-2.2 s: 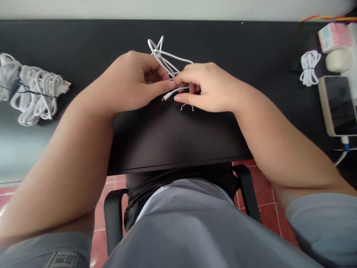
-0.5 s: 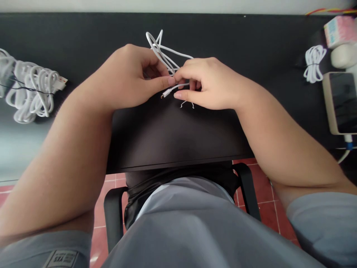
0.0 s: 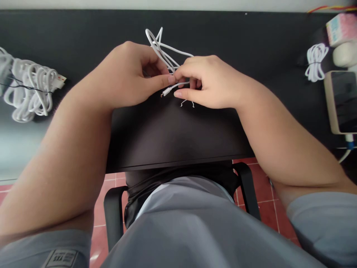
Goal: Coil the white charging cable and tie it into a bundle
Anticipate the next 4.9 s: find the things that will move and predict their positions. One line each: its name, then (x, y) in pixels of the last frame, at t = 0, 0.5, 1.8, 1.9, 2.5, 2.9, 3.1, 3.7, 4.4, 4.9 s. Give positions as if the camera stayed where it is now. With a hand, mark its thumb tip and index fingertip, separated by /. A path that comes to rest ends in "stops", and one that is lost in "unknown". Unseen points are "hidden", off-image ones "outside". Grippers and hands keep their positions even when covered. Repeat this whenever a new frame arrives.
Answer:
left hand: (175, 81)/(169, 82) (175, 80)/(169, 80) (175, 82)/(169, 82) (175, 81)/(169, 81) (172, 81)/(166, 80) (174, 83)/(166, 79) (175, 82)/(167, 80) (180, 78)/(168, 80) (178, 78)/(170, 82) (167, 83)/(167, 82)
right hand: (178, 94)/(174, 91) (178, 96)/(174, 91) (179, 94)/(173, 90) (179, 95)/(174, 90) (177, 97)/(173, 93) (174, 89)/(175, 89) (178, 64)/(178, 89) (177, 97)/(175, 89) (179, 94)/(175, 90) (181, 93)/(178, 92)

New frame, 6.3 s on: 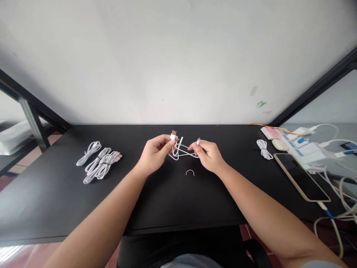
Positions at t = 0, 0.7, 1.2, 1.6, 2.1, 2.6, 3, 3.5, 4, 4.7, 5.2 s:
left hand: (175, 141)/(177, 141) (179, 146)/(175, 148) (173, 139)/(169, 141) (173, 137)/(178, 140) (176, 142)/(182, 146) (178, 144)/(182, 147) (179, 145)/(179, 147) (177, 143)/(179, 140) stops
right hand: (194, 144)/(189, 151) (192, 145)/(189, 152) (193, 143)/(192, 139) (198, 140)/(191, 145) (194, 144)/(185, 150) (193, 144)/(185, 149) (192, 144)/(186, 145) (190, 148)/(184, 146) (188, 148)/(187, 150) (189, 149)/(190, 152) (189, 148)/(191, 151)

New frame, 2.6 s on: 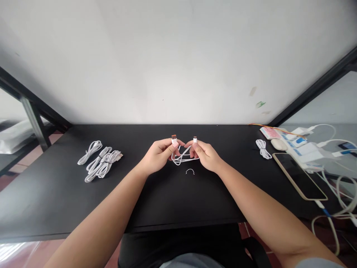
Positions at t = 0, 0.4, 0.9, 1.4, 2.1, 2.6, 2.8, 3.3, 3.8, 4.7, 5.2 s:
white charging cable: (182, 155) (182, 154) (180, 152) (180, 151) (180, 149) (180, 148) (180, 148) (182, 152) (180, 148) (178, 146) (177, 150)
left hand: (179, 143)/(183, 147) (180, 144)/(179, 146) (177, 143)/(180, 139) (176, 142)/(179, 139) (176, 143)/(179, 139) (176, 142)/(179, 139) (175, 139)/(175, 144) (182, 151)/(164, 151) (175, 142)/(164, 148) (170, 138)/(170, 134) (174, 143)/(169, 146)
right hand: (193, 143)/(185, 148) (193, 143)/(186, 144) (190, 147)/(184, 145) (189, 147)/(187, 149) (189, 148)/(190, 151) (189, 147)/(191, 150) (190, 146)/(193, 150) (192, 141)/(198, 153) (184, 163)/(189, 157) (186, 155)/(188, 157) (184, 157)/(187, 160)

